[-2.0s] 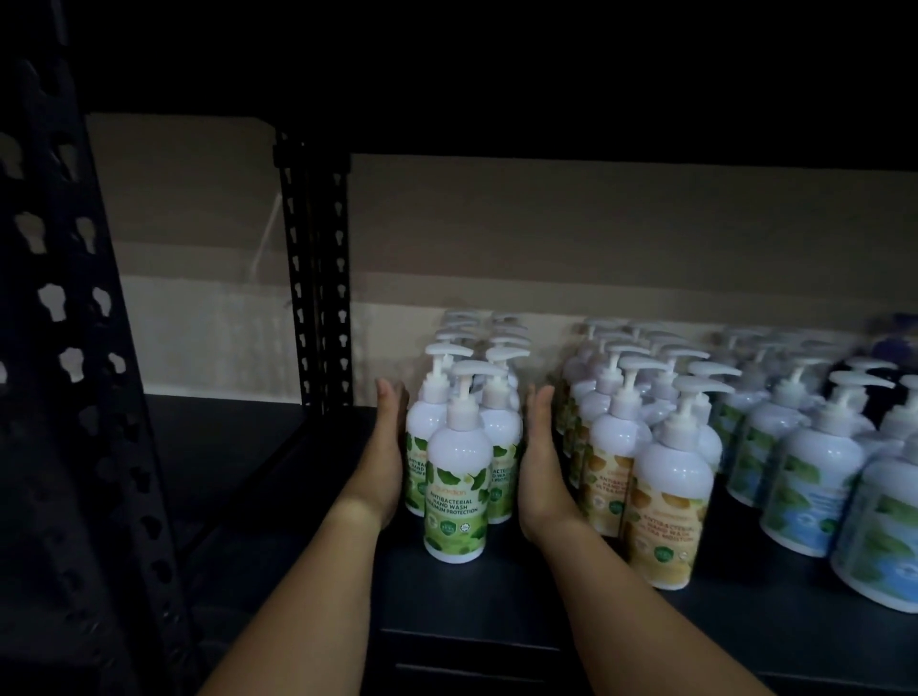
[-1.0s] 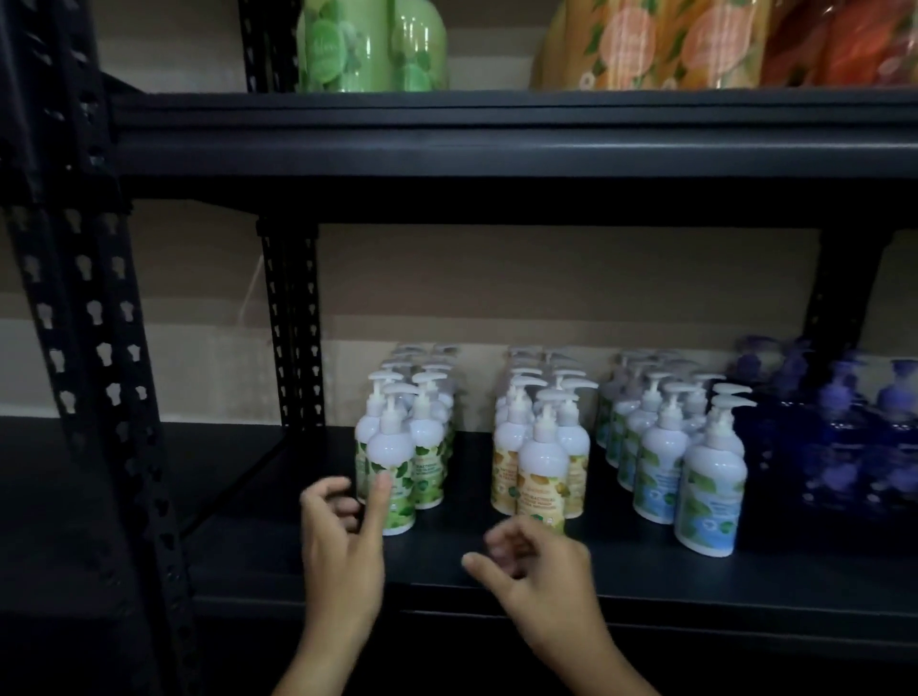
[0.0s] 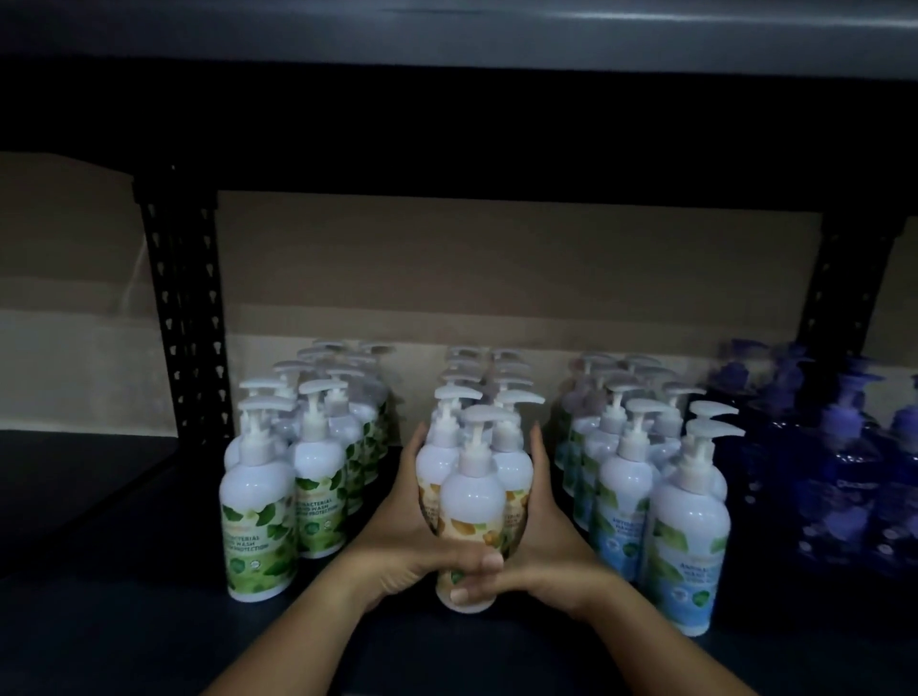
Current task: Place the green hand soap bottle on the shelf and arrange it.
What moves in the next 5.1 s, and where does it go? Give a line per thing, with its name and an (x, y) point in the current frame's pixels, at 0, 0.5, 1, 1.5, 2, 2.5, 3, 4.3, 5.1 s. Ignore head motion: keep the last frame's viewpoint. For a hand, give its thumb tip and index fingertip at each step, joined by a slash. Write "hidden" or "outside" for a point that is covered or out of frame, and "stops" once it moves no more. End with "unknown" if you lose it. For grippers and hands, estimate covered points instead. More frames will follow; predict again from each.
left hand: (493, 571)/(444, 424) (504, 580)/(453, 424) (464, 478)/(423, 414) (468, 533)/(427, 414) (501, 576)/(417, 425) (482, 597)/(430, 580) (745, 621)/(624, 465) (708, 578)/(602, 426) (719, 591)/(623, 440)
right hand: (460, 595)/(537, 418) (472, 602)/(533, 422) (530, 444)/(513, 429) (473, 545)/(518, 434) (466, 616)/(552, 442) (586, 683)/(598, 626) (693, 658)/(769, 474) (695, 609)/(732, 434) (684, 619)/(735, 442)

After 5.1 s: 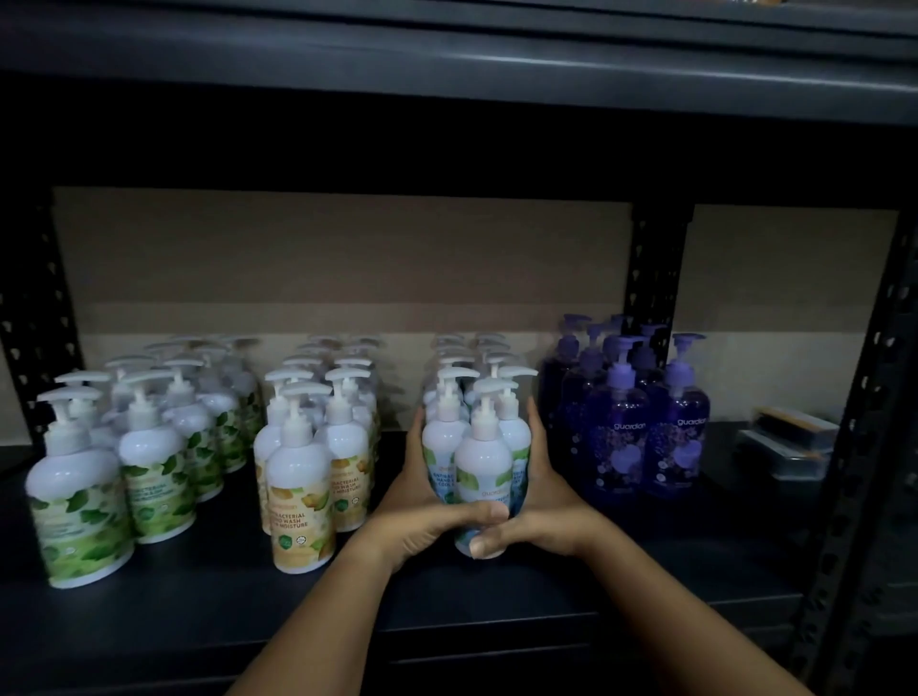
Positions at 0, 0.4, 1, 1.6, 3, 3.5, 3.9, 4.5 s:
left hand: (501, 519)/(444, 405) (494, 517)/(451, 402) (497, 507)/(443, 402) (431, 411)/(472, 413) (416, 412)/(444, 409) (531, 550)/(494, 540) (631, 442)/(558, 427) (650, 415)/(590, 377)
right hand: (479, 548)/(534, 399) (485, 547)/(507, 406) (478, 556)/(521, 406) (478, 553)/(514, 406) (512, 409)/(505, 406) (517, 534)/(594, 460) (610, 490)/(746, 419) (600, 486)/(715, 388)

